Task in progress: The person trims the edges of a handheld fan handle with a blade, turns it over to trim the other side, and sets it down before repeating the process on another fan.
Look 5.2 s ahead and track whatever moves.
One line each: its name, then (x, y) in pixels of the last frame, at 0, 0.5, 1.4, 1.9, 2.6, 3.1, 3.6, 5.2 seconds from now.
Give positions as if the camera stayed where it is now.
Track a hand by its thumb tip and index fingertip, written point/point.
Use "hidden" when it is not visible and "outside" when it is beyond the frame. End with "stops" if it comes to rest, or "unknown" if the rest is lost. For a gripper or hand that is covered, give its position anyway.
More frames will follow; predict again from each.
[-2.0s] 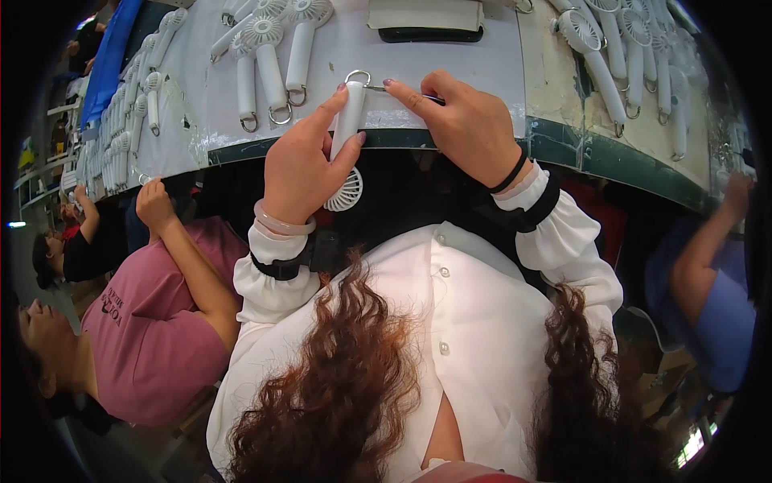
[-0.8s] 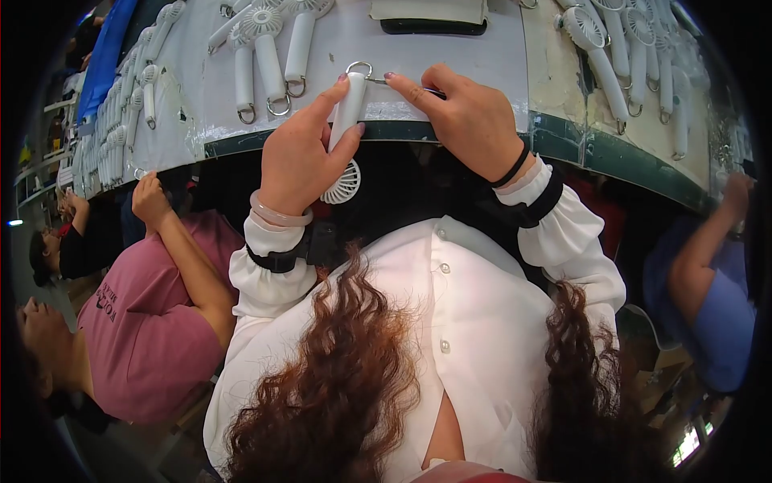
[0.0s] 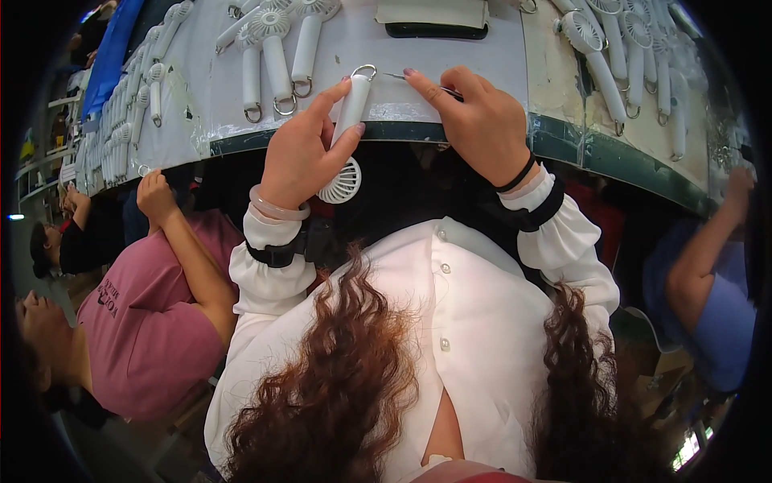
white handheld fan: (349, 132) (362, 148) (359, 149) (332, 64) (365, 43) (377, 47) stops
metal utility knife: (432, 86) (410, 68) (412, 53) (434, 35) (473, 30) (472, 32) (472, 34) hidden
left hand: (355, 133)/(348, 87) (370, 144)/(366, 96) (366, 121)/(383, 87) (329, 62)/(350, 37) (381, 62)/(383, 45) (401, 75)/(380, 62) (403, 82)/(383, 64) (414, 81)/(394, 66)
right hand: (446, 100)/(409, 75) (407, 87)/(397, 63) (411, 76)/(406, 73) (427, 52)/(417, 54) (459, 46)/(450, 45) unknown

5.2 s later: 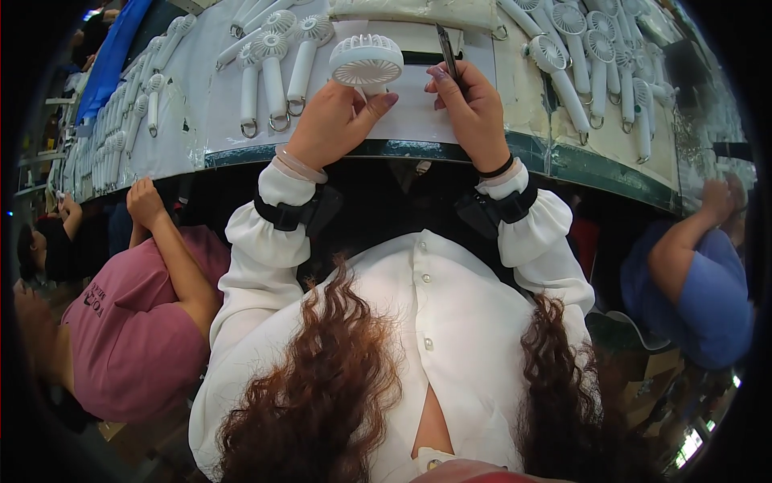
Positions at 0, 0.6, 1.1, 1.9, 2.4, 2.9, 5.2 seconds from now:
white handheld fan: (368, 76) (365, 133) (371, 164) (345, 140) (346, 124) (354, 121) hidden
metal utility knife: hidden (433, 64) (396, 82) (415, 92) (393, 106) (393, 109) (393, 115)
left hand: (397, 102)/(379, 90) (378, 128)/(382, 104) (361, 151)/(369, 127) (353, 150)/(345, 118) (344, 145)/(340, 110) (341, 143)/(344, 111) unknown

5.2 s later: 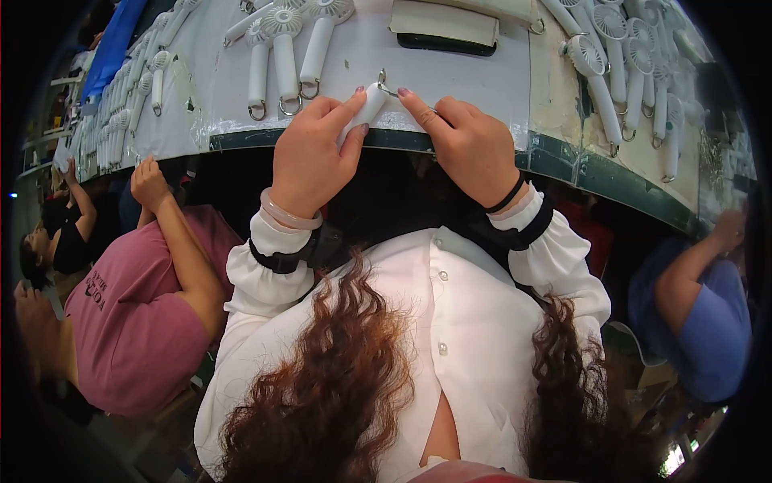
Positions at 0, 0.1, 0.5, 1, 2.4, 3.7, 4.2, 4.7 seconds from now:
metal utility knife: (416, 105) (417, 105) (421, 105) (422, 107) (419, 102) (427, 104) (425, 101) (430, 95)
right hand: (441, 126)/(402, 91) (441, 127)/(402, 92) (444, 125)/(407, 92) (445, 125)/(410, 97) (442, 120)/(407, 93) (448, 117)/(404, 87) (445, 117)/(407, 88) (447, 106)/(400, 84)

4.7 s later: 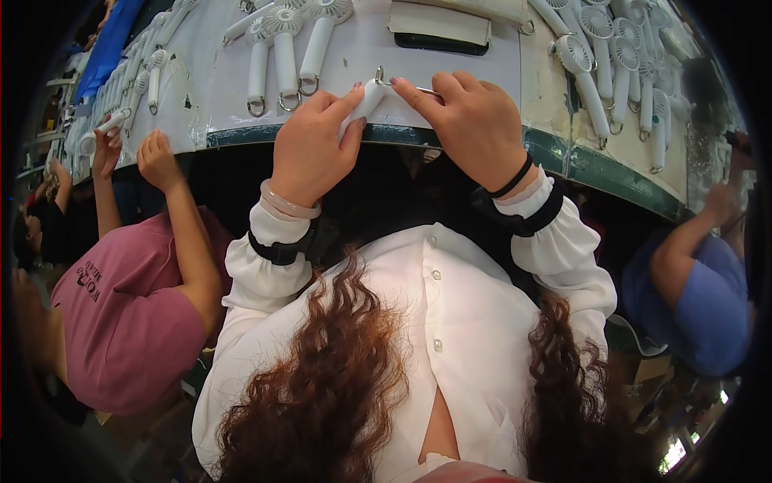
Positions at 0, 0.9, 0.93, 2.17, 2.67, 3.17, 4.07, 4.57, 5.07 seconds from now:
white handheld fan: (363, 110) (323, 109) (314, 101) (357, 57) (352, 62) (360, 37) (364, 57) (360, 59) (365, 64)
metal utility knife: (425, 92) (417, 45) (423, 44) (464, 49) stops
left hand: (358, 125)/(362, 93) (341, 87)/(374, 68) (338, 84)/(374, 65) (387, 87)/(374, 74) (387, 91)/(366, 75) (391, 75)/(362, 71) (391, 87)/(358, 90) (392, 88)/(358, 92) (374, 117)/(332, 89)
right hand: (440, 102)/(396, 81) (406, 66)/(388, 72) (406, 65)/(389, 74) (446, 67)/(437, 51) stops

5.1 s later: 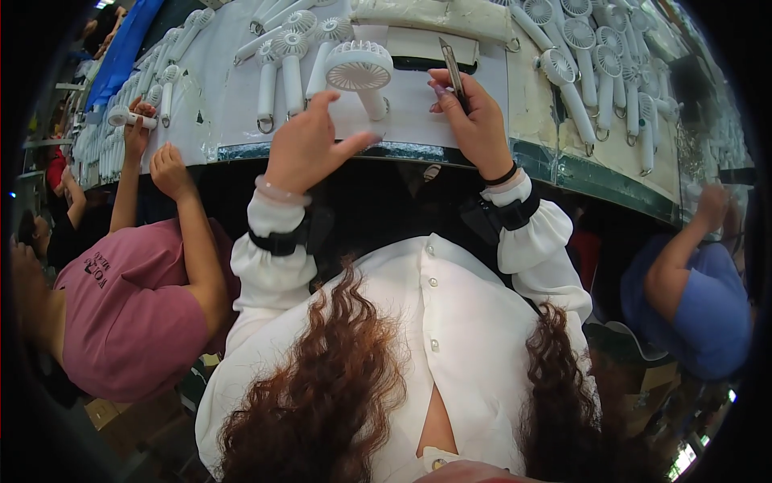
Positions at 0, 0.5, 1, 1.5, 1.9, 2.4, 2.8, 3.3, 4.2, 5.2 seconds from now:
white handheld fan: (367, 85) (367, 85) (359, 86) (176, 70) (170, 94) (153, 104) (153, 104) (153, 104) (153, 104) hidden
white handheld fan: (322, 57) (322, 57) (322, 57) (322, 57) (322, 57) (322, 57) (327, 51) (330, 56) (380, 69) (385, 64)
metal utility knife: (455, 72) (454, 79) (458, 84) (464, 89) (458, 95) (451, 94) (437, 93) (447, 94) (468, 72) (468, 75)
left hand: (375, 136)/(336, 110) (356, 156)/(327, 120) (392, 119)/(372, 86) (192, 86)/(188, 81) (180, 103)/(174, 99) (223, 69)/(212, 66) (345, 68)/(326, 42) (326, 73)/(331, 56) (397, 102)/(402, 83) (419, 62)/(412, 64)
right hand: (440, 92)/(432, 74) (441, 98)/(433, 78) (445, 93)/(435, 75) (449, 101)/(439, 84) (447, 105)/(437, 88) (441, 105)/(430, 87) (433, 106)/(424, 89) (436, 108)/(425, 97) (452, 82)/(439, 77) (451, 86)/(437, 81)

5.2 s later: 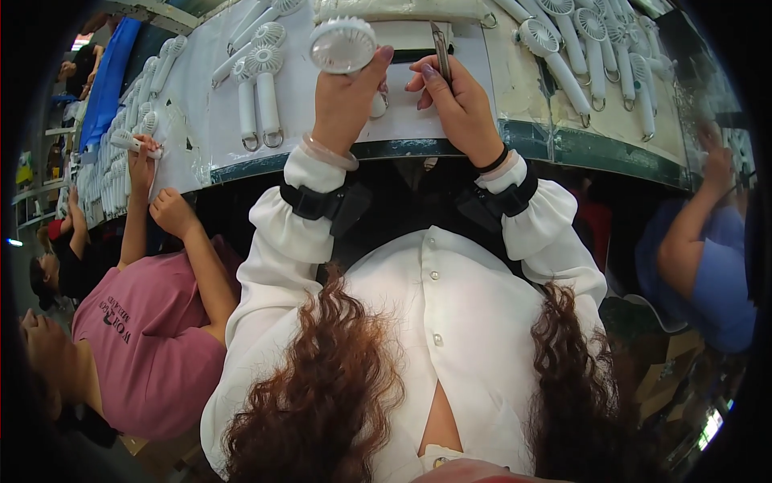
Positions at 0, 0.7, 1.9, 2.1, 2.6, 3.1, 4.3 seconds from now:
white handheld fan: (353, 63) (365, 63) (361, 93) (364, 95) (323, 94) (348, 56) (348, 86)
left hand: (388, 53)/(382, 56) (402, 58)/(398, 65) (405, 126)/(362, 49) (402, 133)/(352, 52) (361, 67)/(354, 80) (380, 39)/(373, 60) (401, 96)/(385, 68)

